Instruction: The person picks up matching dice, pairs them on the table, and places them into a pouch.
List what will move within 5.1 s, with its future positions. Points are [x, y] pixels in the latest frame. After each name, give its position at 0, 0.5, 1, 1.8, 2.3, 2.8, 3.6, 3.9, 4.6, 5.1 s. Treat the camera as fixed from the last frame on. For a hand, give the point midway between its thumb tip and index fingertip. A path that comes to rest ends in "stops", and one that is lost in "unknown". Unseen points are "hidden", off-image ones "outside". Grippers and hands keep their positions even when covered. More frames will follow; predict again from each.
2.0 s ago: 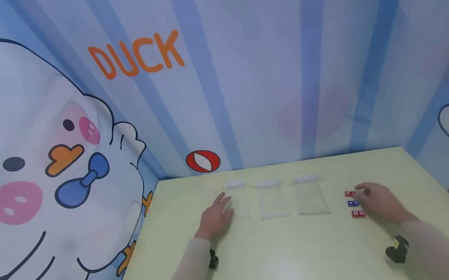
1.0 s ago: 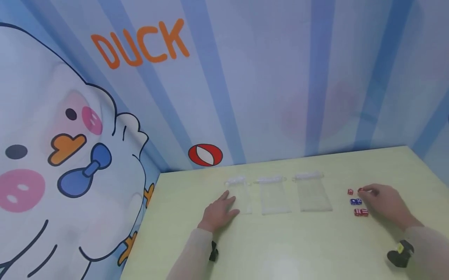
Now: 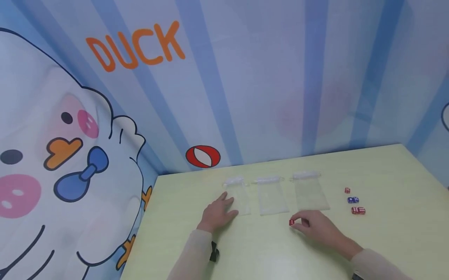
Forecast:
red die: [292, 222] [284, 229] stops
red die: [347, 191] [347, 191] [347, 191] hidden hidden [347, 190] [346, 189] [346, 186] [311, 207] [292, 226]
right hand: [285, 217] [278, 224] [286, 215] [321, 183] [336, 184] [338, 187] [336, 185] [335, 182] [304, 203] [286, 221]

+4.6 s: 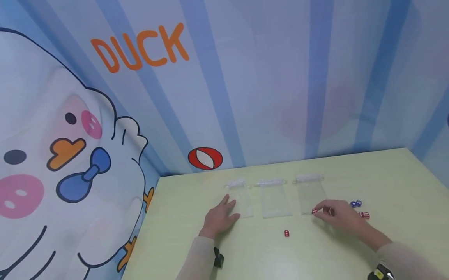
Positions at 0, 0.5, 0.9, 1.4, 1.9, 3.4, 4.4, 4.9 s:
red die: [314, 211] [295, 230] [292, 232] stops
sheer white drawstring pouch: [239, 198] [239, 198] [239, 198] [239, 198] [234, 200] [271, 222] [268, 229] [268, 224]
left hand: [236, 202] [235, 202] [235, 202] [235, 202] [231, 204] [259, 213] [255, 215] [251, 211]
right hand: [307, 207] [288, 225] [286, 226] [284, 225] [290, 220] [276, 211] [273, 218] [270, 208]

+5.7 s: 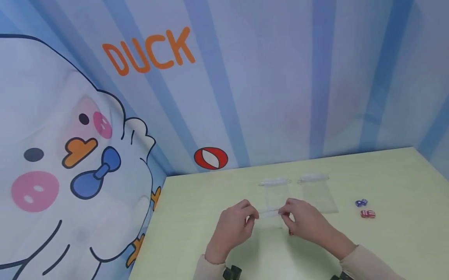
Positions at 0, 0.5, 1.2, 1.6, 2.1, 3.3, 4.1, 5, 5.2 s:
red die: [291, 232] [291, 232] [291, 232] [291, 232] [291, 232] [291, 232] [291, 231] [291, 217] [288, 209]
red die: [296, 231] [296, 231] [296, 231] [296, 231] [297, 225] [282, 231] stops
right hand: [275, 210] [275, 210] [289, 216] [290, 226] [290, 221] [273, 201] [285, 224] [284, 213] [282, 206]

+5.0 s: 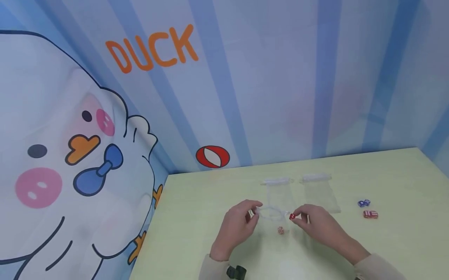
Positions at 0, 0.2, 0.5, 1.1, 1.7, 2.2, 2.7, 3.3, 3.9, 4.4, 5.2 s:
red die: [293, 217] [290, 209] [282, 208] [263, 232] [266, 232] [267, 228] [268, 227] [269, 228] [255, 230] [238, 209] [238, 209]
red die: [281, 230] [281, 230] [282, 230] [285, 231] [284, 231] [283, 230] [284, 230] [283, 231] [268, 230] [262, 227] [251, 212]
sheer white drawstring pouch: [272, 220] [272, 220] [273, 220] [274, 222] [273, 221] [276, 224] [276, 223] [276, 222] [260, 220] [253, 214] [245, 201]
left hand: [257, 204] [257, 204] [259, 204] [259, 205] [254, 207] [248, 211] [240, 209] [239, 203] [225, 196] [230, 195] [248, 207]
right hand: [286, 213] [284, 206] [277, 204] [274, 208] [282, 213] [289, 214] [300, 212] [302, 209] [285, 209] [273, 207] [304, 210]

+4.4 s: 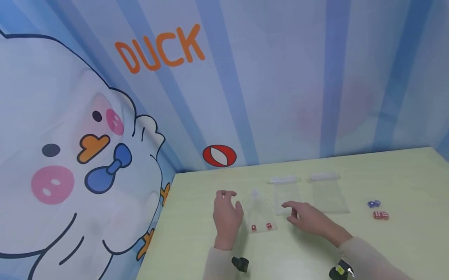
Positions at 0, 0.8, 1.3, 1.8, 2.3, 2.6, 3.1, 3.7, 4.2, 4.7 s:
red die: [269, 226] [257, 211] stops
blue die: [377, 203] [377, 203] [377, 203] [377, 203] [379, 203] [378, 202] [376, 201] [343, 228] [339, 239] [339, 241]
sheer white drawstring pouch: [260, 213] [251, 200] stops
left hand: [236, 194] [254, 206] [259, 198] [280, 200] stops
right hand: [279, 206] [311, 210] [335, 204] [369, 192] [370, 196] [369, 198] [364, 198] [334, 222] [330, 233] [329, 235]

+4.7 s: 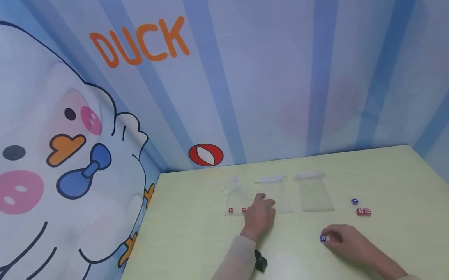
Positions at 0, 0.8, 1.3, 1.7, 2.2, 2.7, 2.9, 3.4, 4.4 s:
blue die: [354, 201] [354, 201] [354, 201] [352, 201] [336, 219] [329, 241] [327, 237] stops
sheer white drawstring pouch: [276, 194] [276, 194] [276, 194] [276, 194] [276, 194] [276, 194] [276, 194] [275, 195] [299, 201]
left hand: [269, 200] [269, 200] [269, 200] [269, 200] [269, 200] [270, 201] [269, 200] [270, 201] [289, 209]
right hand: [313, 232] [336, 204] [345, 197] [343, 197] [327, 213] [320, 234] [317, 231] [320, 220] [298, 191]

